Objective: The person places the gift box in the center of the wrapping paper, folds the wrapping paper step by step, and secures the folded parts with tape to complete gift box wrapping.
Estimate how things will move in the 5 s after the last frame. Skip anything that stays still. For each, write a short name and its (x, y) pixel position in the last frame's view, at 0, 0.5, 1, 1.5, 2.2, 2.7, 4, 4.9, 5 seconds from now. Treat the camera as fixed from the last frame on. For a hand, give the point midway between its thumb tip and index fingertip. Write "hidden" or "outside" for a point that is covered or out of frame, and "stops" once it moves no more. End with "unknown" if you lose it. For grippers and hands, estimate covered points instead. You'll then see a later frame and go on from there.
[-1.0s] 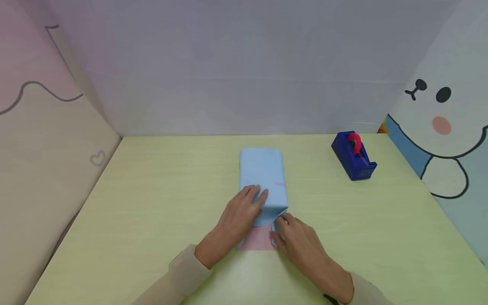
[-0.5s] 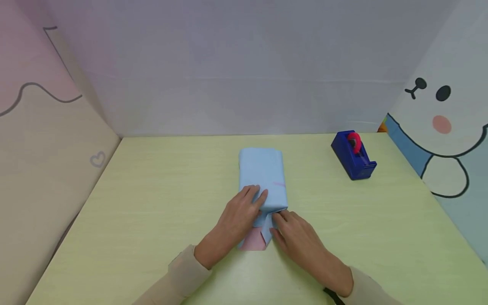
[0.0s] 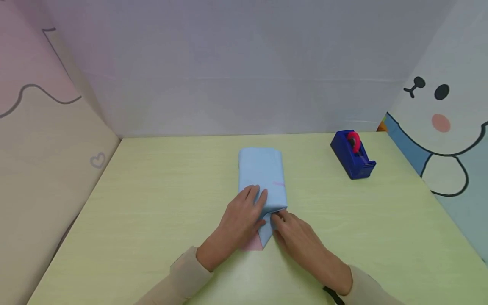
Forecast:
left hand: (264, 207) (263, 203) stops
right hand: (274, 225) (271, 228) (270, 230) (269, 229) (269, 236) (265, 245) (275, 223) (274, 204) (273, 204)

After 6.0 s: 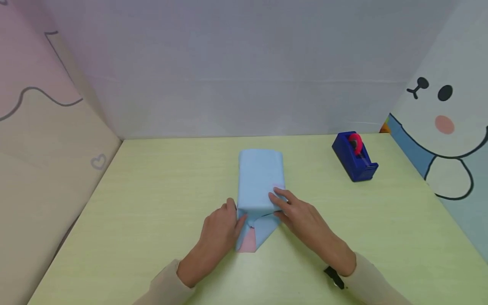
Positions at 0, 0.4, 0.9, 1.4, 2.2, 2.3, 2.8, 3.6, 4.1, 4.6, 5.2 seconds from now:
left hand: (237, 218) (239, 229) (245, 227) (248, 228) (256, 230) (256, 229) (256, 226) (259, 227) (261, 225) stops

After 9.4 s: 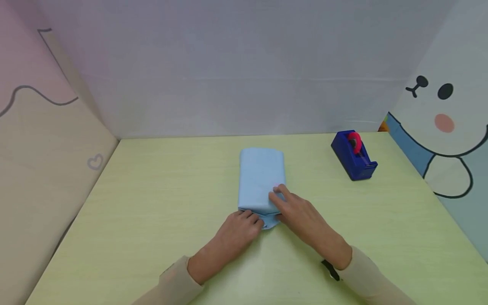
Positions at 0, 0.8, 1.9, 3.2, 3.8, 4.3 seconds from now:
left hand: (254, 223) (255, 213) (260, 209) (256, 205) stops

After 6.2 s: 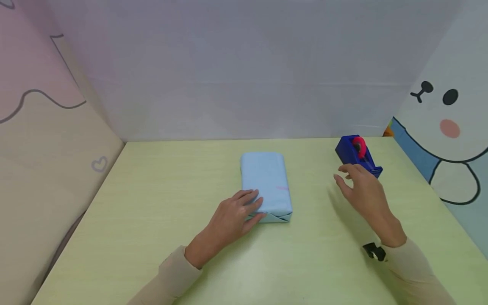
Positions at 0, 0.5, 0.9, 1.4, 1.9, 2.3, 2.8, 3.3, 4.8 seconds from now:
piece of clear tape: hidden hidden (369, 165) (370, 166) (370, 166) (370, 166) (373, 173) (373, 174) (370, 179)
right hand: (336, 175) (352, 168) (366, 165) (371, 167) (372, 166) (374, 168) (377, 175) (378, 176) (371, 176)

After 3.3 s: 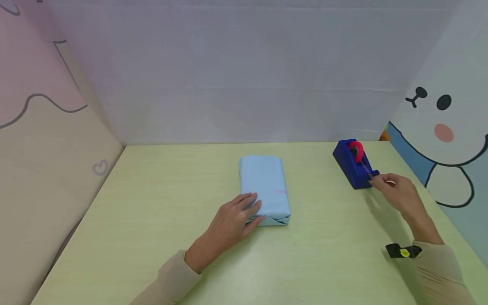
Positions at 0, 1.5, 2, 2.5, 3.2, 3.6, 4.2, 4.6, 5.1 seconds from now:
piece of clear tape: (370, 177) (367, 182) (367, 183) (365, 186) (355, 184) (341, 186) (315, 192) (302, 199) (284, 209)
right hand: (375, 179) (369, 179) (369, 183) (369, 187) (356, 188) (341, 188) (314, 194) (301, 201) (283, 210)

